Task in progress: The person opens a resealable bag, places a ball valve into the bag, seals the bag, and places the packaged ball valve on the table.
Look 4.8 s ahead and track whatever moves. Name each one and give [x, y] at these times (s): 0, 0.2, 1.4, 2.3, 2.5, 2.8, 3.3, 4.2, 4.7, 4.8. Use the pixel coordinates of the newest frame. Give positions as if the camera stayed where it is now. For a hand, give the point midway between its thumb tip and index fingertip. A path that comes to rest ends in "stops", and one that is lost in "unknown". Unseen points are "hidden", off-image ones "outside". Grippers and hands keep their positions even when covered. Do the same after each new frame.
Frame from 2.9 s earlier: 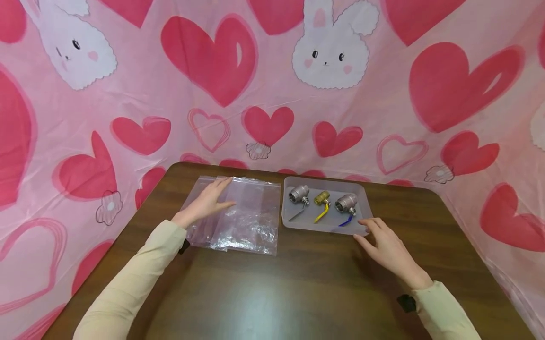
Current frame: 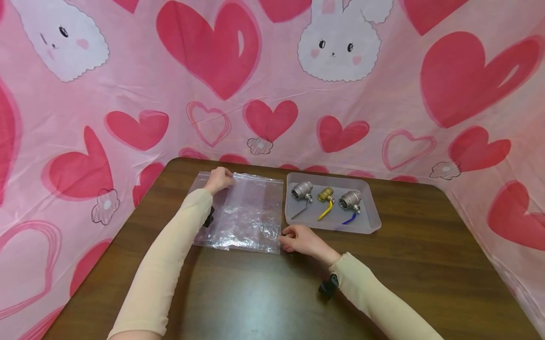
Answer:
clear resealable plastic bag: [253, 211] [252, 210] [246, 215] [260, 228] [265, 232] [269, 236] [277, 242] [287, 254] [290, 258] [290, 258]
left hand: [232, 180] [231, 181] [223, 179] [233, 183] [237, 184] [239, 185] [245, 190] [256, 207] [260, 219] [262, 222]
right hand: [281, 239] [281, 239] [277, 242] [292, 259] [297, 263] [302, 267] [310, 273] [326, 252] [331, 243] [331, 243]

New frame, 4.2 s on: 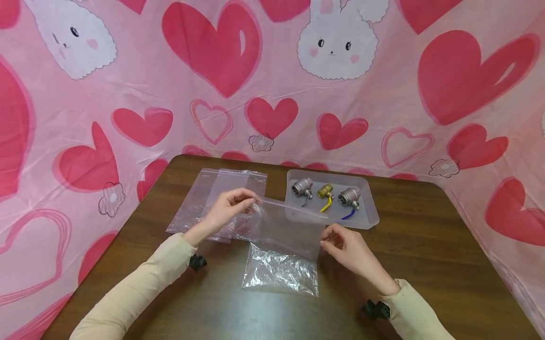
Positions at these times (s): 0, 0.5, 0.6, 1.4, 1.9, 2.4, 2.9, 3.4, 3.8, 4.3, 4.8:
clear resealable plastic bag: [285, 246] [288, 250] [288, 250] [290, 257] [291, 259] [291, 261] [291, 262] stops
left hand: [256, 201] [260, 213] [262, 215] [271, 226] [279, 229] [283, 231] [284, 233] [286, 235] [292, 236] [291, 241] [293, 243]
right hand: [323, 245] [328, 235] [328, 236] [323, 235] [321, 236] [317, 240] [314, 242] [313, 237] [310, 239] [311, 240] [305, 241]

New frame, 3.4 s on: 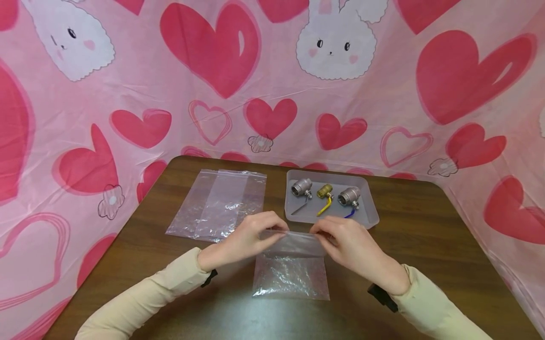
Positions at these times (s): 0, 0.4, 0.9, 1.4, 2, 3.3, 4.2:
left hand: [287, 236] [293, 237] [292, 242] [294, 244] stops
right hand: [314, 238] [311, 239] [311, 241] [305, 242] [305, 246] [305, 253] [313, 256]

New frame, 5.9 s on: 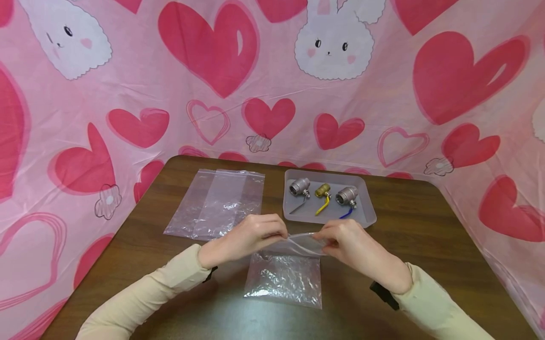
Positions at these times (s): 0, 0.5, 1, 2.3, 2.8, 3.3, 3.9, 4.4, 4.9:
left hand: [286, 241] [287, 245] [281, 238] [280, 243] [277, 240] [277, 242] [275, 247] stops
right hand: [319, 246] [324, 246] [322, 246] [329, 239] [329, 240] [330, 239] [332, 239] [332, 239] [337, 241]

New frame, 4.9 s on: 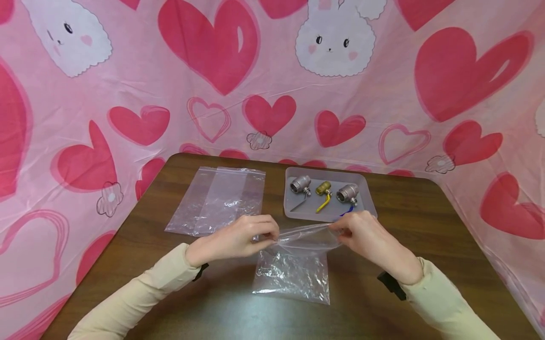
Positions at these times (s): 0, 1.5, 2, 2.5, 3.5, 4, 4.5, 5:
left hand: [277, 244] [288, 242] stops
right hand: [338, 238] [326, 244] [326, 242] [344, 213] [357, 197] [359, 201] stops

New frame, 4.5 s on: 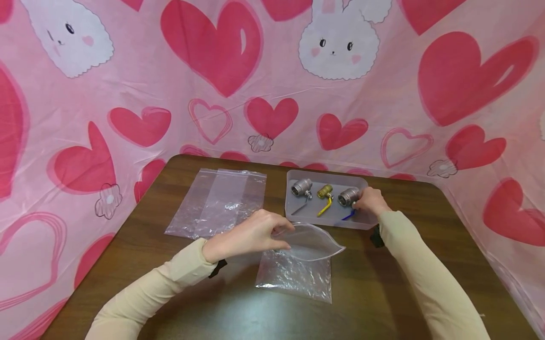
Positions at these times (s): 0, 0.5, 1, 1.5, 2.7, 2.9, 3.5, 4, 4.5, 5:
steel ball valve with blue handle: [350, 199] [349, 199] [346, 198] [345, 198] [343, 196] [343, 195] [342, 189] [341, 184] [340, 178] [336, 177]
right hand: [359, 209] [359, 207] [356, 205] [354, 206] [351, 200] [351, 198] [349, 192] [349, 185] [350, 180] [347, 180]

